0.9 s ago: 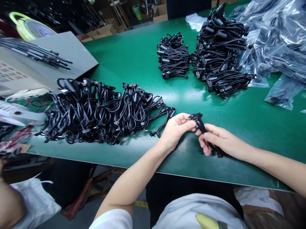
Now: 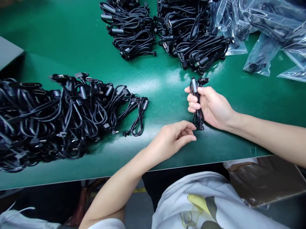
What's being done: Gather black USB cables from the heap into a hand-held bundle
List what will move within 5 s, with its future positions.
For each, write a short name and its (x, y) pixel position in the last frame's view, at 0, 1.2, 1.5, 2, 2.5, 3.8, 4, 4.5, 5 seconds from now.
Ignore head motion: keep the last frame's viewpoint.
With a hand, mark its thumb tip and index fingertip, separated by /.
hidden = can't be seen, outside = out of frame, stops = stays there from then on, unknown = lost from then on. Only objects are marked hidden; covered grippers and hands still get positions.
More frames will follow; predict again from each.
bundle of black USB cables: (197, 104) (202, 123) (197, 120) (203, 123) (200, 123) (193, 119) (198, 121) (208, 104) (205, 95)
coiled black USB cable: (140, 117) (179, 118) (177, 115) (181, 116) (182, 110) hidden hidden hidden hidden
left hand: (196, 136)/(197, 132) (176, 118)/(167, 94) (171, 112)/(160, 100) (167, 112)/(163, 99) (173, 118)/(162, 105) (175, 118)/(177, 112) (176, 115)/(171, 112) (210, 141)/(200, 141) (191, 123)/(189, 129)
right hand: (195, 88)/(190, 91) (177, 122)/(179, 128) (179, 123)/(183, 124) (178, 124)/(176, 126) (178, 121)/(181, 121) (179, 126)/(175, 97) (179, 123)/(179, 127) (196, 88)/(190, 82) (195, 86)/(188, 79)

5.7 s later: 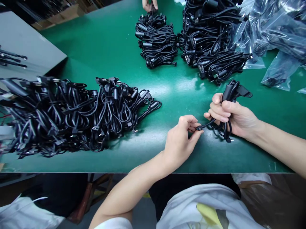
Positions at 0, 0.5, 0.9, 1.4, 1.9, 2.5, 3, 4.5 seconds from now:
bundle of black USB cables: (228, 108) (230, 107) (224, 117) (216, 132) (213, 131) (213, 132) (214, 130) (224, 117)
coiled black USB cable: (150, 109) (150, 109) (157, 107) (191, 119) (189, 119) (190, 127) hidden hidden
left hand: (200, 131)/(196, 123) (200, 128)/(196, 121) (161, 111)/(157, 104) (191, 117)/(184, 116) (191, 120)/(183, 114) (183, 111)/(189, 110) (195, 119)/(194, 106) (212, 133)/(210, 141)
right hand: (221, 102)/(217, 103) (219, 95)/(219, 95) (205, 113)/(206, 113) (197, 141)/(199, 137) (195, 139)/(201, 133) (196, 143)/(199, 134) (200, 133)/(196, 123) (210, 107)/(212, 98)

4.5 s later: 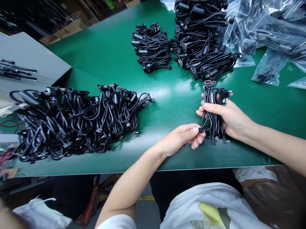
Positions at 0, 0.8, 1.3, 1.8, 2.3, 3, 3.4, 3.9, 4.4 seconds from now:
bundle of black USB cables: (214, 113) (212, 119) (211, 120) (207, 123) (207, 126) (206, 124) (207, 124) (213, 110) (213, 112)
coiled black USB cable: (141, 102) (144, 102) (183, 115) (183, 114) (186, 117) (186, 114) (187, 115) hidden hidden
left hand: (204, 129)/(204, 137) (144, 105)/(142, 96) (183, 110)/(180, 107) (182, 112)/(177, 109) (181, 112)/(176, 109) (186, 118)/(180, 105) (184, 118)/(176, 108) (205, 135)/(195, 124) (205, 131)/(203, 133)
right hand: (201, 105)/(203, 96) (197, 115)/(195, 113) (193, 125)/(193, 120) (190, 129)/(190, 122) (191, 130)/(193, 123) (191, 127)/(190, 120) (192, 128)/(191, 122) (199, 107)/(200, 102) (200, 107)/(205, 100)

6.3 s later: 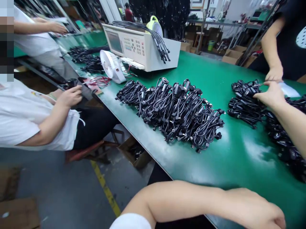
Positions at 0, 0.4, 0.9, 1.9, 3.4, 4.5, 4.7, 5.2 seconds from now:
bundle of black USB cables: hidden (202, 132) (258, 174) (280, 195) (287, 207) (302, 223) outside outside
right hand: (251, 94)/(262, 84) (193, 136)/(195, 125) (261, 198)/(259, 190) outside (281, 215)/(281, 208) (291, 214)/(287, 214) outside outside

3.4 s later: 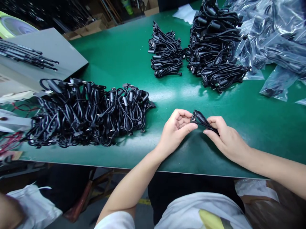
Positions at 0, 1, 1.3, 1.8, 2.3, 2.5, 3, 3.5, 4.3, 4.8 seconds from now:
bundle of black USB cables: (204, 122) (211, 126) (242, 113) (230, 118) (261, 123) (228, 128) (230, 126) (234, 128) (227, 135) (225, 139)
coiled black USB cable: hidden hidden hidden hidden hidden hidden (131, 98) (193, 122) (206, 123) (207, 127)
left hand: (198, 125)/(191, 117) (206, 131)/(203, 118) (227, 153)/(221, 143) (226, 149)/(222, 153) (209, 132)/(209, 130) (155, 107)/(145, 95) (141, 102)/(136, 97) (200, 116)/(184, 101) (202, 116)/(199, 112) (194, 111)/(200, 105)
right hand: (206, 130)/(206, 125) (203, 126)/(205, 127) (239, 91)/(236, 95) (224, 106)/(225, 99) (220, 121)/(226, 123) (212, 131)/(206, 125) (210, 129)/(209, 128) (210, 133)/(197, 122) (208, 131)/(207, 137) (203, 137)/(201, 136)

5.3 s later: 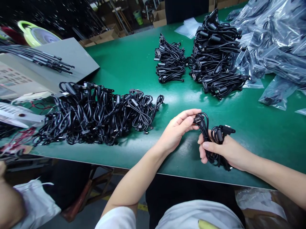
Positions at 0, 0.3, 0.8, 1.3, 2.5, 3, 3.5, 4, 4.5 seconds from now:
bundle of black USB cables: (220, 145) (215, 143) (244, 120) (250, 121) (272, 132) (280, 129) (265, 128) (268, 130) (260, 127)
coiled black USB cable: (205, 132) (207, 143) hidden hidden hidden hidden hidden hidden hidden
coiled black USB cable: (156, 108) (156, 108) (156, 108) (156, 108) (185, 115) (209, 143) stops
left hand: (195, 116)/(200, 112) (200, 123)/(205, 119) (216, 140)/(213, 137) (210, 137)/(212, 131) (192, 119)/(190, 111) (226, 146)/(221, 143) (225, 149)/(220, 143) (225, 148)/(220, 144) (225, 146)/(220, 143)
right hand: (199, 144)/(200, 144) (202, 136)/(198, 136) (230, 112)/(233, 109) (238, 120)/(245, 117) (254, 123)/(254, 123) (263, 124)/(261, 130) (250, 122)/(252, 127) (251, 124)/(253, 127) (243, 122)/(248, 123)

